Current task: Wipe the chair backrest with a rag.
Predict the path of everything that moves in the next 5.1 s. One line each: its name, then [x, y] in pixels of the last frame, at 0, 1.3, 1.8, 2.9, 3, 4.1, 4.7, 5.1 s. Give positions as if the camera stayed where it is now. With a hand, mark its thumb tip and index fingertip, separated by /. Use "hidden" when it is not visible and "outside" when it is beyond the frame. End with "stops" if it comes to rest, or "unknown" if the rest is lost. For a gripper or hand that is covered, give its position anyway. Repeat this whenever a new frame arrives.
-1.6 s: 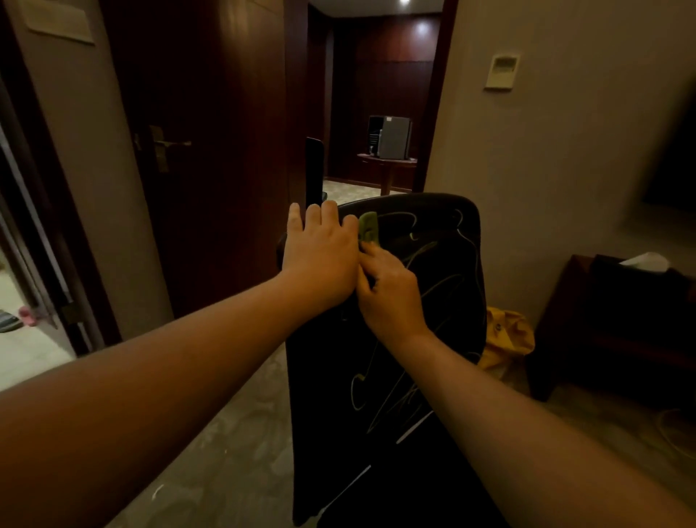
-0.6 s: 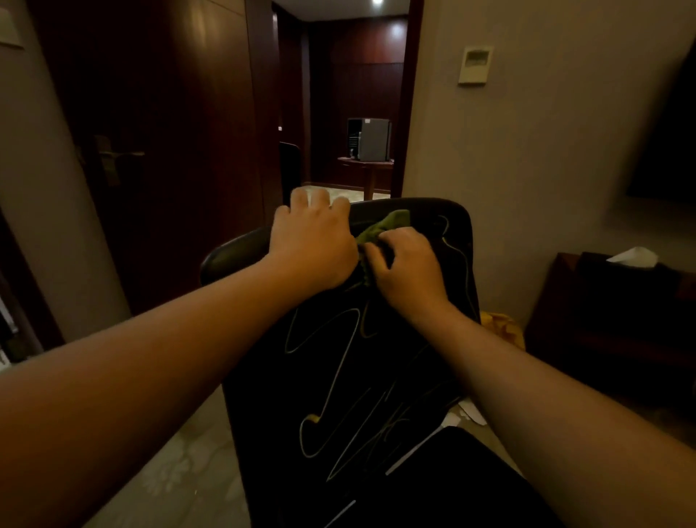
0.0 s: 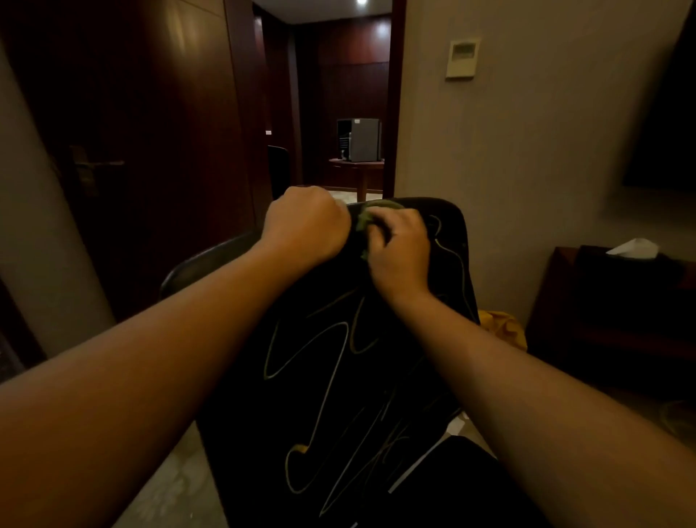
green rag: [374, 218] [418, 238] [340, 297] [322, 304] [340, 298] [321, 340] [304, 415] [329, 371]
black swivel chair: [332, 376] [331, 378] [327, 388] [341, 404] [342, 403] [360, 397] [377, 380] [390, 369]
left hand: [336, 204]/[331, 220] [358, 242]/[334, 201] [334, 245]/[321, 207] [291, 271]/[302, 220] [291, 271]/[302, 220] [290, 346]/[296, 291] [298, 340]/[316, 288] [303, 346]/[321, 287]
right hand: [371, 225]/[366, 211] [418, 241]/[412, 239] [333, 295]/[326, 291] [325, 315]/[316, 304] [346, 301]/[339, 295] [322, 361]/[316, 350] [303, 439]/[301, 427] [332, 389]/[326, 379]

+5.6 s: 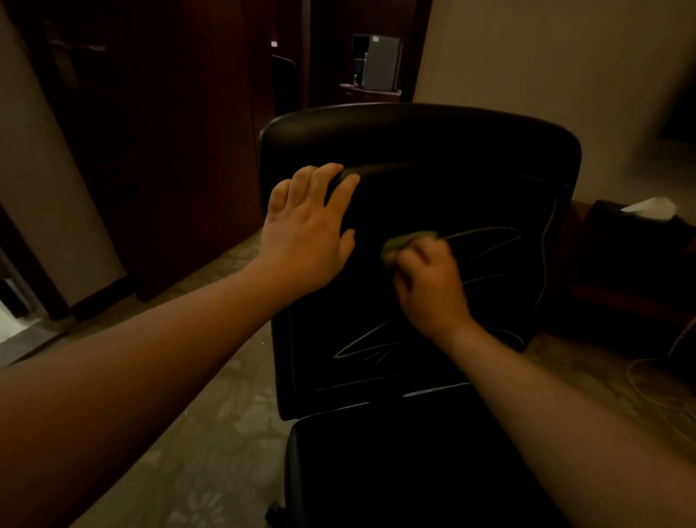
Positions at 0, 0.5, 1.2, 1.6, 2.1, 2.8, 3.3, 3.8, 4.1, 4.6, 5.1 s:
green rag: [403, 246] [415, 271] [511, 227] [509, 259] [529, 267] [401, 316] [359, 337] [322, 388] [380, 335] [348, 374] [390, 347]
black swivel chair: [413, 283] [418, 280] [420, 274] [417, 272] [410, 270] [375, 273] [372, 275] [380, 275] [391, 273] [383, 276] [380, 270]
left hand: [354, 233]/[350, 170] [396, 243]/[401, 194] [450, 244]/[460, 203] [483, 248]/[489, 204] [474, 251]/[482, 204] [410, 272]/[414, 249] [350, 317]/[358, 296] [321, 342]/[337, 318] [328, 342]/[342, 317] [346, 346]/[356, 319] [360, 351]/[370, 326]
right hand: [399, 267]/[393, 260] [410, 288]/[408, 284] [505, 241]/[499, 236] [502, 275]/[502, 274] [522, 283]/[523, 283] [390, 332]/[389, 330] [347, 354]/[345, 353] [311, 406]/[309, 403] [382, 343]/[378, 342] [343, 400]/[342, 399] [387, 356]/[387, 360]

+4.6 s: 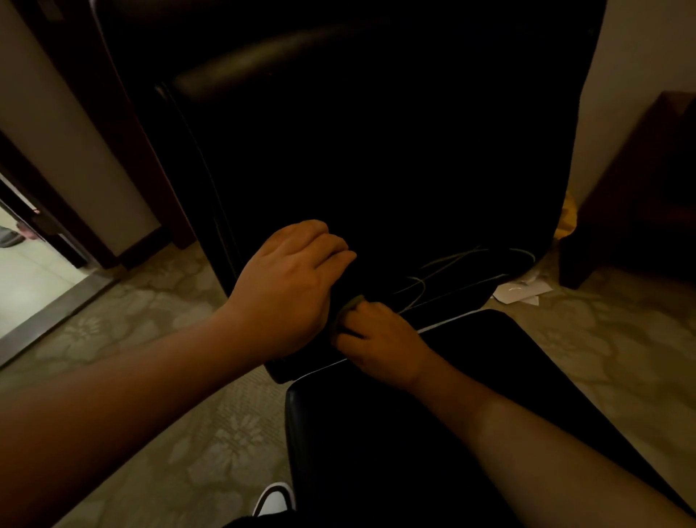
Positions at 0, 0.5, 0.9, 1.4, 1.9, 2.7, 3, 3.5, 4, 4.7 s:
green rag: [348, 311] [397, 280] [433, 266] [445, 267] [456, 276] [354, 356] [409, 318] [385, 300] [308, 271] [314, 196]
black swivel chair: [375, 191] [373, 184] [376, 179] [374, 184] [376, 189] [375, 194] [378, 200] [365, 184] [361, 181] [369, 182]
left hand: [329, 278]/[344, 247] [351, 284]/[365, 256] [373, 288]/[385, 259] [415, 280]/[424, 260] [414, 279]/[423, 256] [375, 309]/[388, 277] [359, 316]/[376, 287] [318, 308]/[335, 269] [265, 257]/[284, 214] [284, 285]/[256, 186]
right hand: [343, 339]/[340, 338] [394, 291]/[393, 295] [428, 280]/[429, 276] [435, 282]/[436, 280] [454, 283]/[453, 279] [344, 357]/[344, 348] [426, 307]/[430, 306] [401, 286]/[404, 284] [300, 298]/[299, 293] [317, 218]/[313, 214]

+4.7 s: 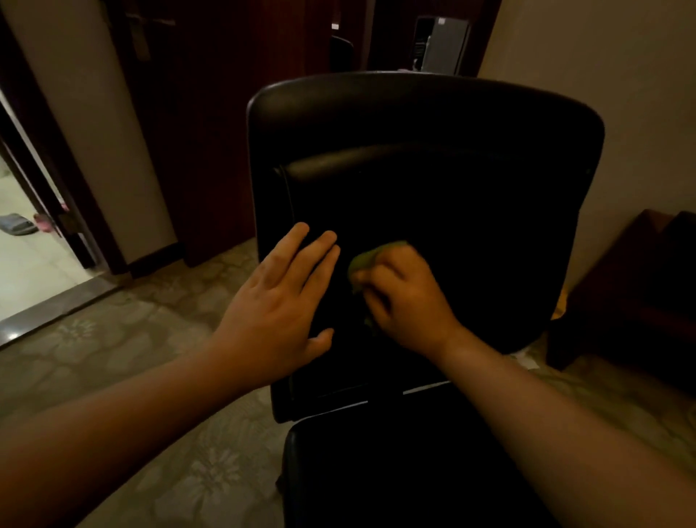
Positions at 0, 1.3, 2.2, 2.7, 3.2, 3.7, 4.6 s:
green rag: [368, 261] [444, 243] [386, 324] [411, 347] [370, 346] [477, 340] [614, 366]
black swivel chair: [419, 261] [459, 255] [482, 267] [477, 270] [476, 270] [489, 275] [495, 284]
left hand: [333, 331]/[327, 248] [368, 286]/[349, 248] [375, 294]/[369, 260] [374, 292]/[371, 260] [375, 292]/[372, 261] [415, 310]/[410, 274] [484, 337]/[497, 301]
right hand: [366, 280]/[363, 275] [435, 262]/[433, 256] [383, 345]/[379, 340] [416, 363]/[412, 358] [378, 367]/[368, 360] [473, 358]/[465, 343] [609, 374]/[624, 363]

